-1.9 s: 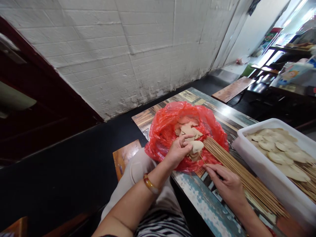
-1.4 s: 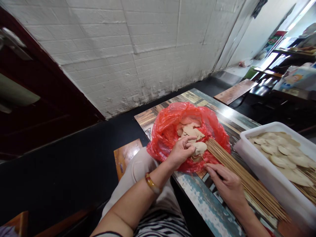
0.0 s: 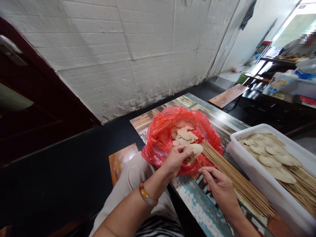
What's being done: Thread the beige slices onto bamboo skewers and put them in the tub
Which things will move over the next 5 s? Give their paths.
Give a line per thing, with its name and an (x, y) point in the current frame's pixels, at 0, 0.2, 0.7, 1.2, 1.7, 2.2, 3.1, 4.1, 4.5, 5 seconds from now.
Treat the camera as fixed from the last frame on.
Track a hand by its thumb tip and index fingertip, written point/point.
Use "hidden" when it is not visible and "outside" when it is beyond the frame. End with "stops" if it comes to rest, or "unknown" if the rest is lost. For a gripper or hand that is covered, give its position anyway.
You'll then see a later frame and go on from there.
bamboo skewer: (199, 163) (199, 163) (199, 165) (198, 165) (198, 165) (198, 164) (196, 160) (198, 166) (201, 167) (206, 169)
round beige slice: (196, 149) (195, 151) (195, 152) (195, 152) (194, 152) (194, 150) (194, 147) (194, 151) (199, 156) (205, 162)
left hand: (194, 150)/(197, 149) (193, 151)/(196, 151) (192, 151)/(195, 152) (193, 152)/(195, 152) (191, 152)/(194, 155) (190, 150)/(191, 155) (197, 148)/(196, 145) (194, 149)/(198, 149) (201, 155)/(204, 155) (200, 155)/(201, 152)

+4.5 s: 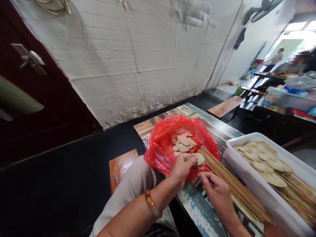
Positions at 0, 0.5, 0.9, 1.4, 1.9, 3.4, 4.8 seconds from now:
bamboo skewer: (199, 169) (204, 171) (208, 168) (204, 169) (204, 169) (197, 173) (198, 172)
round beige slice: (197, 159) (203, 164) (206, 161) (202, 163) (202, 162) (195, 167) (195, 167)
oval beige slice: hidden hidden hidden hidden (183, 137) (187, 144) (188, 143)
left hand: (199, 157)/(202, 158) (198, 156)/(199, 155) (180, 144)/(180, 143) (185, 145)/(188, 143) (181, 136)/(183, 136) (186, 145)/(184, 144) (187, 145)/(184, 143)
right hand: (201, 176)/(198, 178) (206, 174)/(202, 176) (210, 172)/(205, 173) (205, 172)/(202, 176) (205, 173)/(201, 175) (199, 177)/(197, 183) (199, 177)/(197, 181)

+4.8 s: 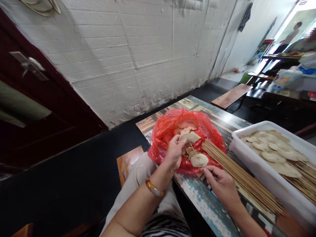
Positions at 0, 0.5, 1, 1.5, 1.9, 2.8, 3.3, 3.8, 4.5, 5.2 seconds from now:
oval beige slice: (190, 138) (190, 137) (187, 140) (190, 142) (191, 141) (191, 141) (192, 141) (193, 143) (195, 145) (195, 146)
left hand: (189, 140)/(186, 138) (191, 141)/(189, 140) (190, 142)/(188, 140) (194, 144)/(192, 143) (192, 143)/(192, 143) (188, 141)/(190, 142) (189, 141)/(189, 145) (190, 142)/(191, 146) (192, 145)/(192, 149) (192, 143)/(195, 145)

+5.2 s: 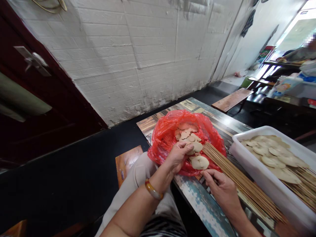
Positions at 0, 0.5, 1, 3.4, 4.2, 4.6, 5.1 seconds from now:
bamboo skewer: (202, 169) (201, 168) (201, 168) (210, 162) stops
round beige slice: (200, 163) (196, 158) (197, 158) (206, 152) stops
oval beige slice: (196, 147) (191, 142) (192, 144) (202, 142) stops
left hand: (194, 145)/(196, 147) (190, 141)/(193, 142) (193, 144)/(194, 143) (188, 146)/(187, 141) (187, 140)/(188, 140) (186, 138)/(183, 133) (184, 138)/(184, 136)
right hand: (204, 174)/(202, 177) (204, 175)/(202, 178) (205, 178)/(202, 178) (212, 169)/(209, 168) stops

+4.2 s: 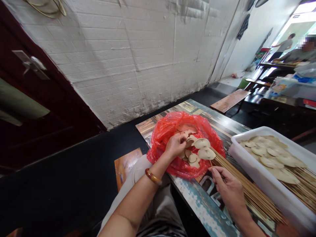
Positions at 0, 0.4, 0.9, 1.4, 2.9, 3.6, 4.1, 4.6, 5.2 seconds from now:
bamboo skewer: (211, 163) (211, 163) (210, 163) (205, 166) (201, 168) stops
round beige slice: (206, 154) (206, 154) (206, 154) (200, 158) (196, 160) stops
oval beige slice: (202, 144) (202, 143) (202, 144) (194, 148) (190, 151) (192, 150) (193, 150) (192, 150) (191, 151)
long beige slice: hidden (183, 135) (184, 137) (184, 139) (188, 139) stops
left hand: (186, 142)/(188, 142) (185, 140)/(183, 135) (184, 140)/(184, 138) (185, 142)/(183, 137) (186, 141)/(186, 139) (188, 142)/(186, 140) (190, 145)/(187, 144) (185, 142)/(186, 142) (184, 141)/(184, 140)
right hand: (213, 171)/(210, 171) (213, 171)/(209, 170) (212, 171)/(209, 170) (207, 174)/(204, 175) (204, 177)/(201, 177) (205, 177)/(201, 176) (205, 179)/(202, 179) stops

